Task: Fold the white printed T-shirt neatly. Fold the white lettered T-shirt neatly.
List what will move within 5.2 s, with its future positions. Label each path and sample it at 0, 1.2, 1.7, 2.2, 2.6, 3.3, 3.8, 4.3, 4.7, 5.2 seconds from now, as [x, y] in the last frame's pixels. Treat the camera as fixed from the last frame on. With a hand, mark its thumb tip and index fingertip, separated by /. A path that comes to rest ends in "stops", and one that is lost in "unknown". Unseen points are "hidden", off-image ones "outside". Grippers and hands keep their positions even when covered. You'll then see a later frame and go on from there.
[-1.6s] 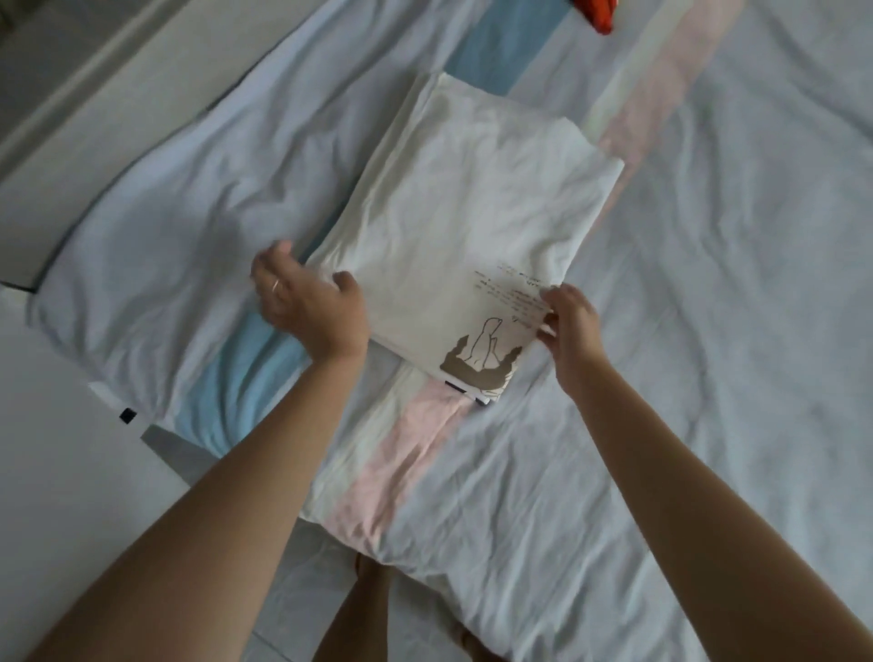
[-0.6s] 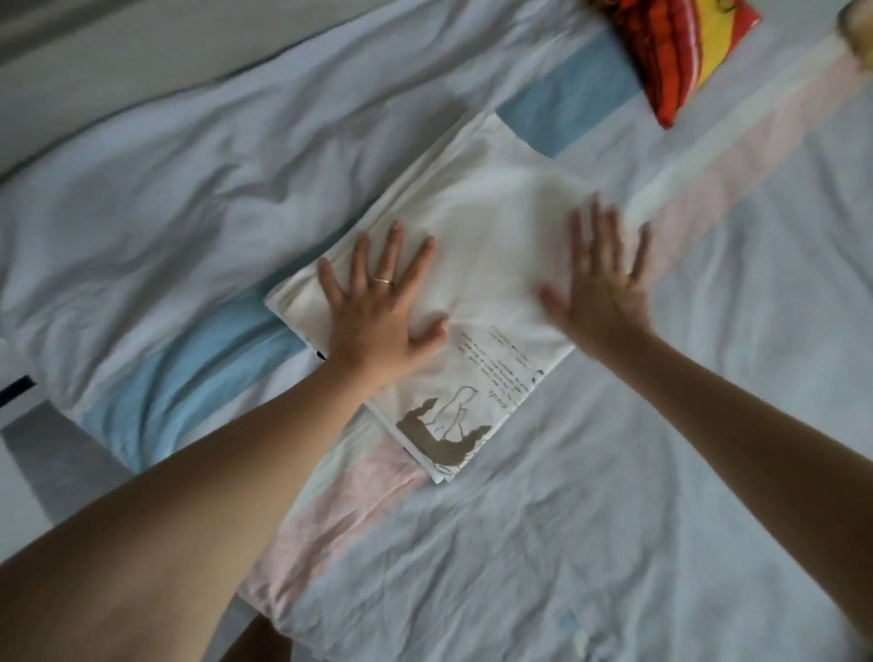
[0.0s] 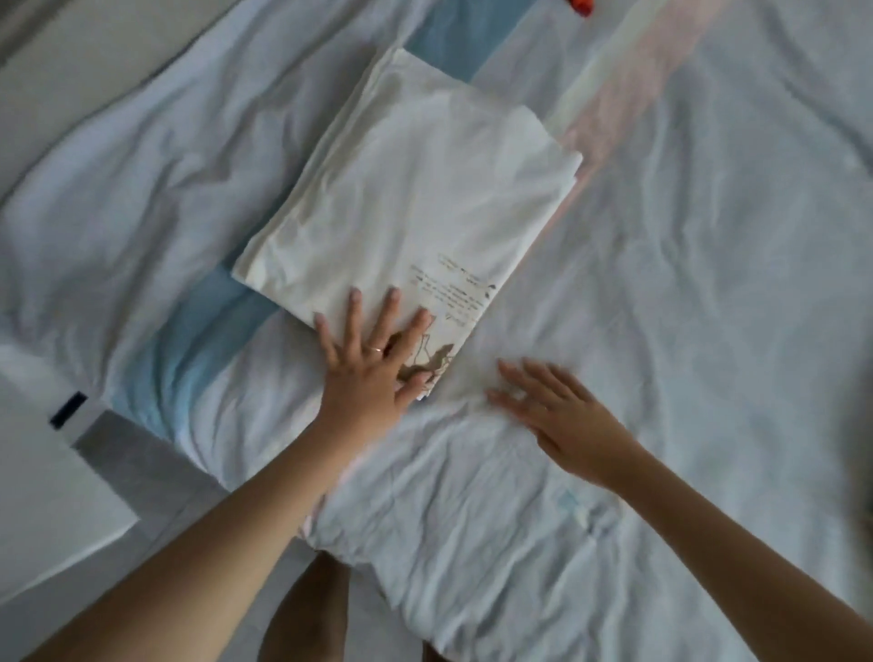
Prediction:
left hand: [427, 372]/[423, 308] outside unknown
right hand: [531, 421]/[489, 379] outside unknown

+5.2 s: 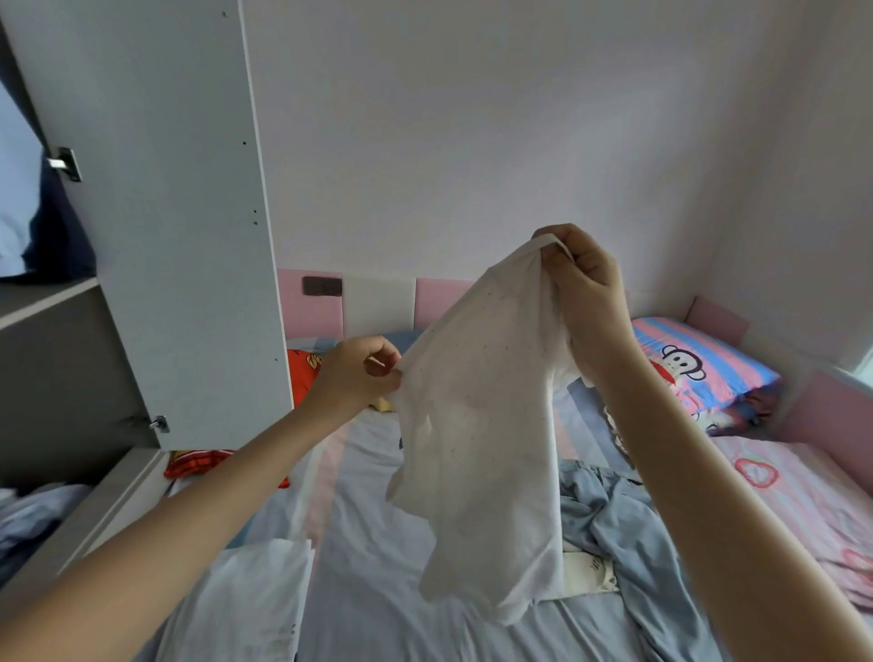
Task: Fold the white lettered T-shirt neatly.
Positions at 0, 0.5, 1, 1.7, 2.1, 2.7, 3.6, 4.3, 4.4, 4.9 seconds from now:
white T-shirt with pink lettering: [484, 430] [451, 480] [461, 464] [478, 457] [426, 510] [457, 478] [492, 482] [474, 457] [476, 465] [447, 520]
left hand: [403, 375]/[397, 373] [431, 358]/[420, 351] [387, 355]/[379, 355] [387, 349]/[392, 349] [446, 360]/[450, 359] [437, 516]/[421, 460] [434, 458]/[429, 443] [353, 404]/[348, 399] [354, 408]/[352, 408] [372, 379]/[357, 404]
right hand: [545, 253]/[526, 247] [599, 275]/[583, 265] [579, 272]/[564, 258] [622, 311]/[602, 293] [452, 372]/[470, 398] [459, 303]/[472, 333] [552, 300]/[539, 310] [592, 295]/[582, 296] [588, 301]/[576, 300] [631, 411]/[625, 406]

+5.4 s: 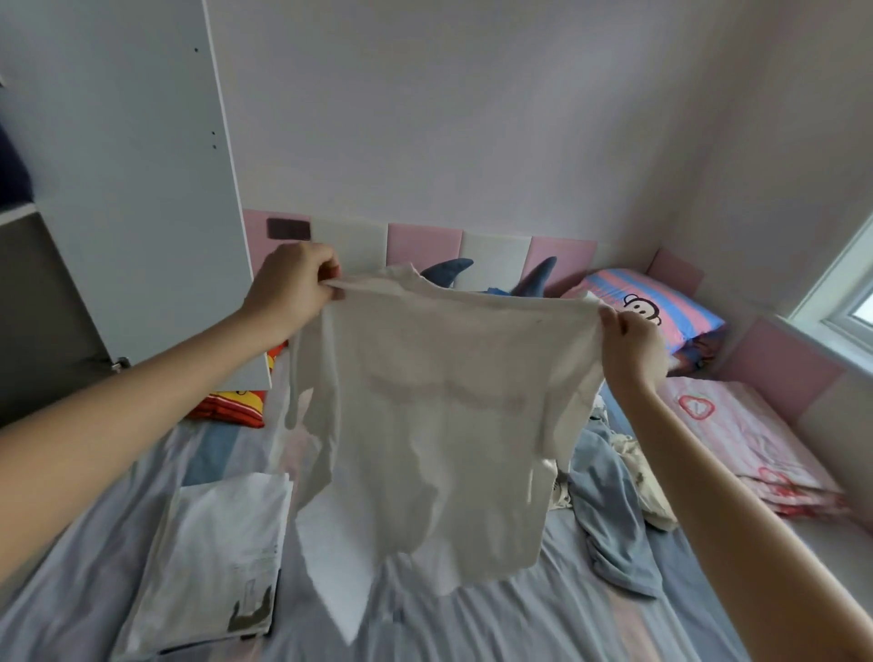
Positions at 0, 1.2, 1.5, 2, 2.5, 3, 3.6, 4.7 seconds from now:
white T-shirt with pink lettering: [436, 430] [433, 314] [425, 313] [381, 478] [376, 531] [387, 531] stops
left hand: [340, 287]/[331, 279] [318, 178]/[318, 168] [296, 248]/[293, 239] [259, 557]/[274, 554] outside [376, 585]/[372, 553] [378, 440]/[370, 420] [375, 440]/[369, 423]
right hand: [616, 306]/[612, 337] [596, 236]/[591, 217] [572, 291]/[558, 281] [508, 546]/[494, 549] outside [404, 585]/[405, 559] [406, 435]/[411, 419] [423, 442]/[425, 427]

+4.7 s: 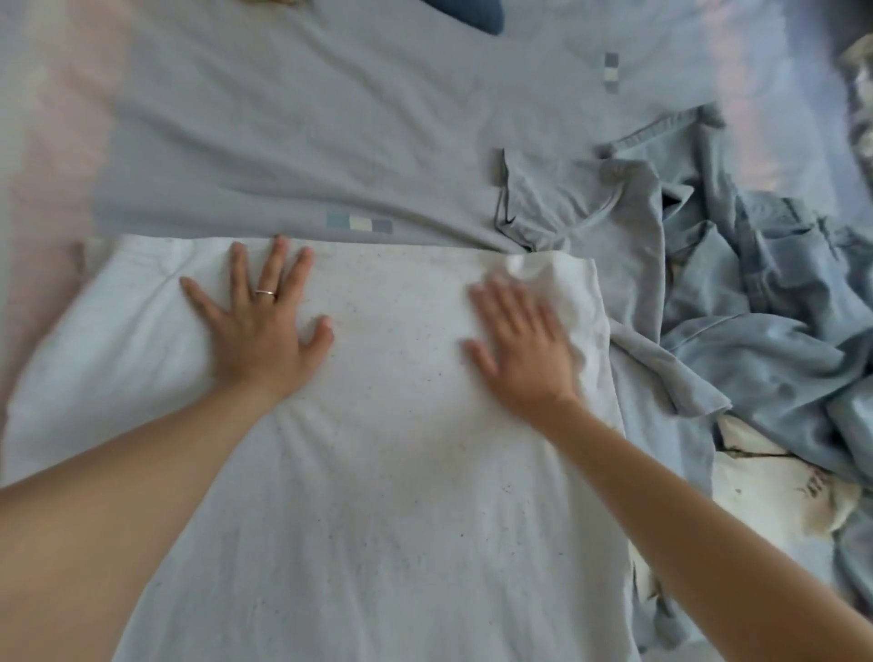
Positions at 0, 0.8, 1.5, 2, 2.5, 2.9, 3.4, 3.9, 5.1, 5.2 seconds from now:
white T-shirt with pink lettering: [375, 525] [375, 525] [346, 520] [336, 538] [331, 545] [331, 545] [331, 545] [336, 589] [340, 624] [337, 635]
left hand: [323, 321]/[301, 256] [36, 296]/[34, 249] [63, 254]/[5, 248] [47, 253]/[45, 219] [95, 266]/[67, 203] [327, 602]/[322, 526] outside outside outside outside
right hand: [466, 336]/[473, 283] [326, 298]/[347, 250] [323, 299]/[344, 248] [322, 298]/[344, 249] [320, 295]/[340, 244] [538, 530]/[539, 465] outside outside outside outside

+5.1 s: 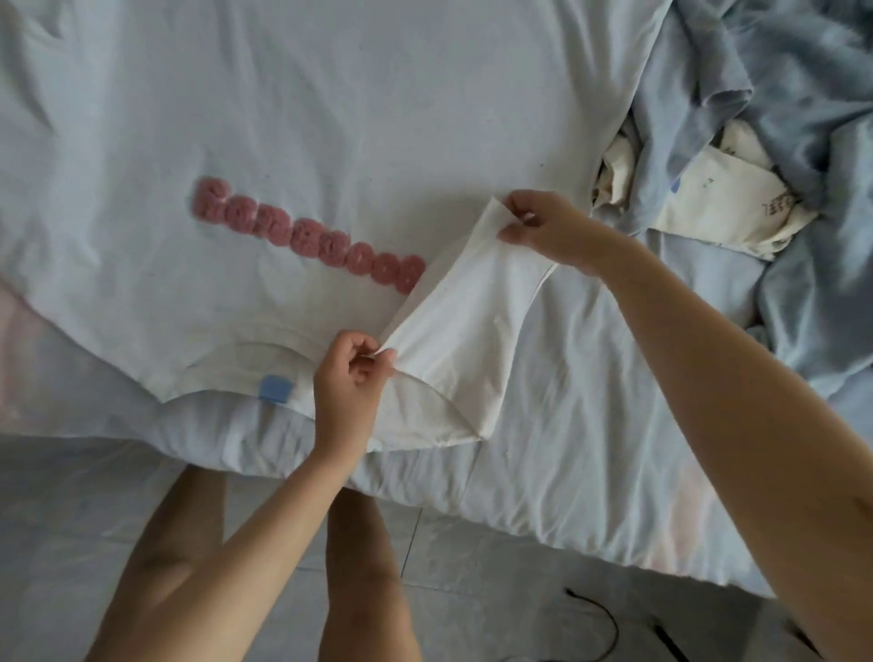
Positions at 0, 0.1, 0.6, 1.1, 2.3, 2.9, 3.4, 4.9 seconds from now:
white T-shirt with pink lettering: [348, 137] [344, 136] [332, 151] [333, 152] [341, 91] [327, 91] [365, 128] [290, 80]
left hand: [389, 354]/[381, 354] [383, 343]/[373, 345] [358, 305]/[348, 299] [459, 392]/[409, 283] outside [69, 267]/[68, 170] [76, 305]/[79, 275] [16, 333]/[23, 296]
right hand: [501, 237]/[500, 233] [505, 233]/[505, 228] [505, 219]/[506, 212] [473, 248]/[475, 198] [56, 214]/[66, 148] [191, 197]/[147, 185] [208, 241]/[275, 236] [70, 180]/[69, 113]

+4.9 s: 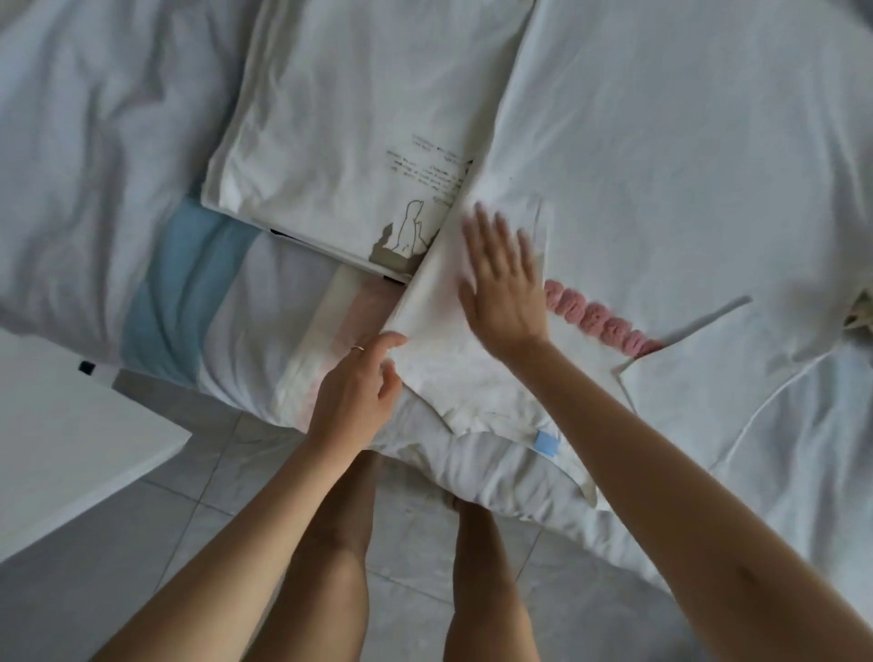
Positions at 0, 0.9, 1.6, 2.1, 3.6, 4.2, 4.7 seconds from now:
white T-shirt with pink lettering: [655, 212] [653, 244] [701, 380] [642, 372] [630, 306] [636, 310] [868, 352]
left hand: [389, 369]/[402, 342] [398, 361]/[426, 358] [427, 480]/[432, 484] [482, 279]/[488, 269] [431, 307]/[426, 318] [438, 310]/[418, 312] outside
right hand: [467, 262]/[479, 212] [689, 510]/[675, 451] outside outside [782, 490]/[761, 488] [792, 515]/[780, 511] outside

